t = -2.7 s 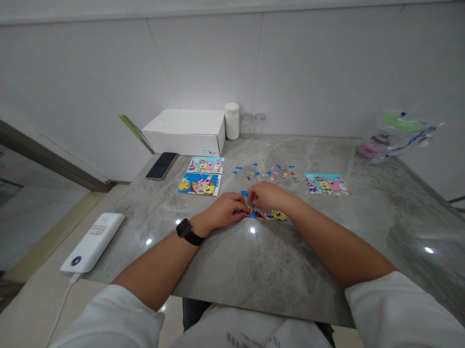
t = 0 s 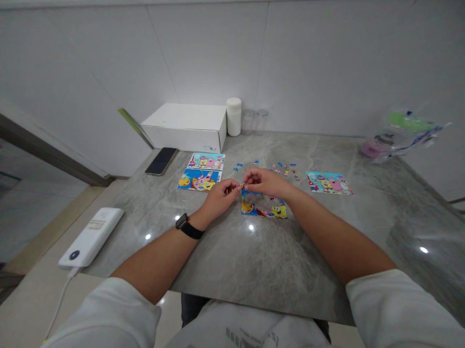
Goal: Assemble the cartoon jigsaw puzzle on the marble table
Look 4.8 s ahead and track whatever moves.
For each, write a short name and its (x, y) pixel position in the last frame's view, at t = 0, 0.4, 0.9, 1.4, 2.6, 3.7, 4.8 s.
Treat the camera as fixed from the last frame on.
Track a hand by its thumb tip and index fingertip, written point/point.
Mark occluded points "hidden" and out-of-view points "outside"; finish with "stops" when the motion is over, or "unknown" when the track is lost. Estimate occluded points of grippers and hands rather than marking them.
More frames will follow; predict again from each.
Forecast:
small multicolored puzzle piece: (243, 187) (243, 191) (244, 190) (244, 189) (251, 200) (253, 206) (253, 207)
left hand: (241, 188)/(239, 191) (241, 192)/(240, 196) (243, 192)/(241, 197) (242, 193)/(241, 198) (245, 202)/(247, 204) (250, 211)/(252, 213) (249, 215)/(252, 216)
right hand: (243, 191)/(245, 185) (245, 196)/(244, 190) (245, 192)/(246, 189) (249, 188)/(245, 188) (256, 201)/(253, 202) (259, 204)/(256, 205) (259, 206)/(259, 208)

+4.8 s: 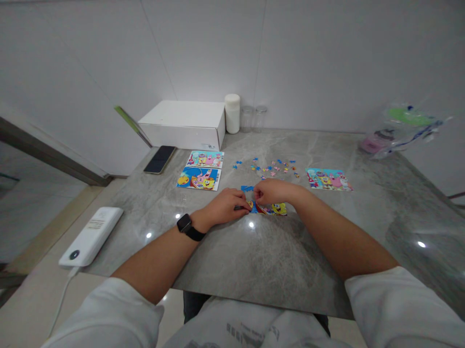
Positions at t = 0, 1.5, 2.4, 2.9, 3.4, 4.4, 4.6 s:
blue and yellow puzzle piece: (254, 168) (254, 168) (251, 166) (251, 166) (248, 180) (247, 193) (248, 194)
left hand: (249, 212)/(252, 213) (247, 198)/(249, 198) (239, 188)/(242, 183) (240, 188)/(242, 183) (243, 186)/(244, 191) (245, 195)/(244, 200) (241, 193)/(242, 195)
right hand: (259, 203)/(259, 205) (266, 165)/(264, 166) (253, 168)/(250, 165) (253, 167)/(250, 166) (246, 180)/(247, 179) (250, 192)/(249, 192) (252, 195)/(249, 195)

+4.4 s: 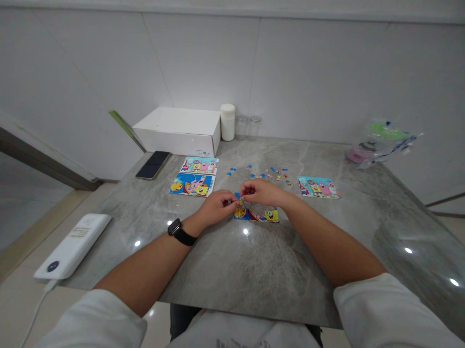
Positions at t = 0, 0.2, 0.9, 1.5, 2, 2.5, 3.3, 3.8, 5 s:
left hand: (238, 202)/(238, 207) (234, 200)/(235, 201) (235, 208)/(238, 208) (236, 209)/(240, 210) (236, 209)/(239, 210) (235, 209)/(239, 209) (236, 207)/(237, 204) (235, 200)/(236, 199) (225, 177)/(225, 175)
right hand: (243, 200)/(242, 199) (245, 202)/(243, 202) (243, 203)/(240, 203) (243, 203)/(240, 202) (243, 202)/(240, 202) (243, 197)/(242, 198) (274, 181)/(272, 179) (282, 198)/(278, 200) (280, 197)/(276, 199)

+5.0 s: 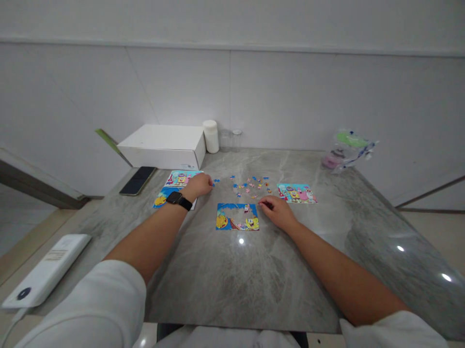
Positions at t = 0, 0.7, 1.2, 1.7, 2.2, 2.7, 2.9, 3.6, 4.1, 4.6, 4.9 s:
blue puzzle piece: (213, 184) (218, 183) (228, 177) (229, 184) (227, 191) (225, 196) (225, 197) (226, 208) stops
left hand: (210, 188)/(210, 187) (218, 187)/(219, 186) (224, 176)/(227, 174) (222, 180)/(222, 183) (222, 193)/(221, 196) (221, 197)/(219, 201) (220, 197)/(218, 202) (218, 202)/(218, 204) (212, 205)/(216, 202) stops
right hand: (261, 205)/(258, 207) (260, 197)/(258, 199) (227, 180)/(231, 173) (227, 187)/(233, 182) (225, 189)/(228, 184) (223, 195)/(225, 188) (224, 196)/(224, 190) (230, 210)/(227, 209) stops

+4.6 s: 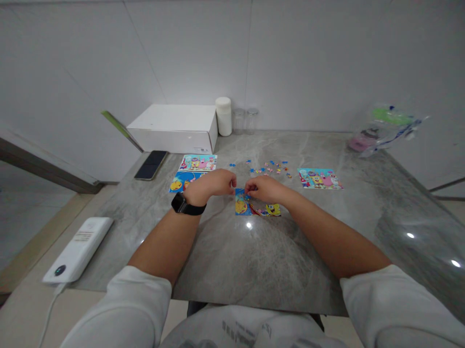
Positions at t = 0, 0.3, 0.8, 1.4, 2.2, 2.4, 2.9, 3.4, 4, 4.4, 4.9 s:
left hand: (232, 192)/(234, 187) (232, 192)/(234, 186) (232, 193)/(235, 188) (234, 193)/(236, 189) (239, 193)/(238, 197) (241, 194)/(238, 198) (245, 197)/(244, 200) (247, 198)/(244, 200) (246, 197)/(245, 199) (244, 195)/(241, 196) (248, 204)/(243, 201)
right hand: (251, 193)/(246, 195) (249, 194)/(244, 196) (248, 193)/(241, 195) (250, 192)/(244, 191) (248, 191)/(240, 185) (249, 193)/(242, 187) (254, 198)/(246, 193) (253, 199)/(247, 194) (252, 199)/(247, 193) (253, 200)/(247, 196) (254, 199)/(246, 199)

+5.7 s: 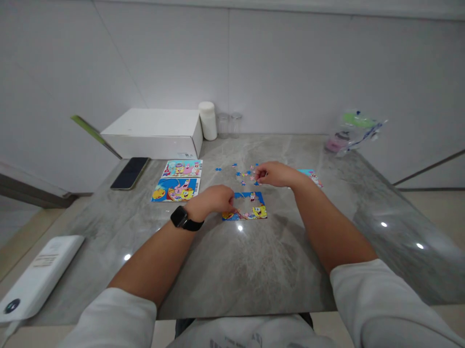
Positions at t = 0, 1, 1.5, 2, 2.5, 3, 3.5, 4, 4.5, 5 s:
blue puzzle piece: (256, 182) (271, 191) (271, 191) (271, 191) (271, 191) (271, 191) (271, 191) hidden hidden hidden
pink and yellow puzzle piece: hidden hidden (264, 171) (264, 171) (262, 171) (239, 177) (239, 179) (241, 185) (243, 184) (256, 190)
left hand: (235, 211)/(228, 208) (233, 209)/(230, 211) (229, 174)/(221, 183) (224, 173)/(218, 182) (225, 174)/(220, 182) (239, 175)/(236, 179) (238, 174)/(235, 179) (240, 180)/(237, 185) (241, 180)/(236, 183) (249, 212)/(252, 212)
right hand: (260, 183)/(255, 182) (269, 180)/(264, 178) (286, 168)/(283, 167) (265, 174)/(264, 171) (261, 175)/(260, 172) (240, 177)/(240, 175) (241, 180)/(240, 179) (241, 188)/(239, 181) (245, 190)/(242, 185) (257, 192)/(257, 190)

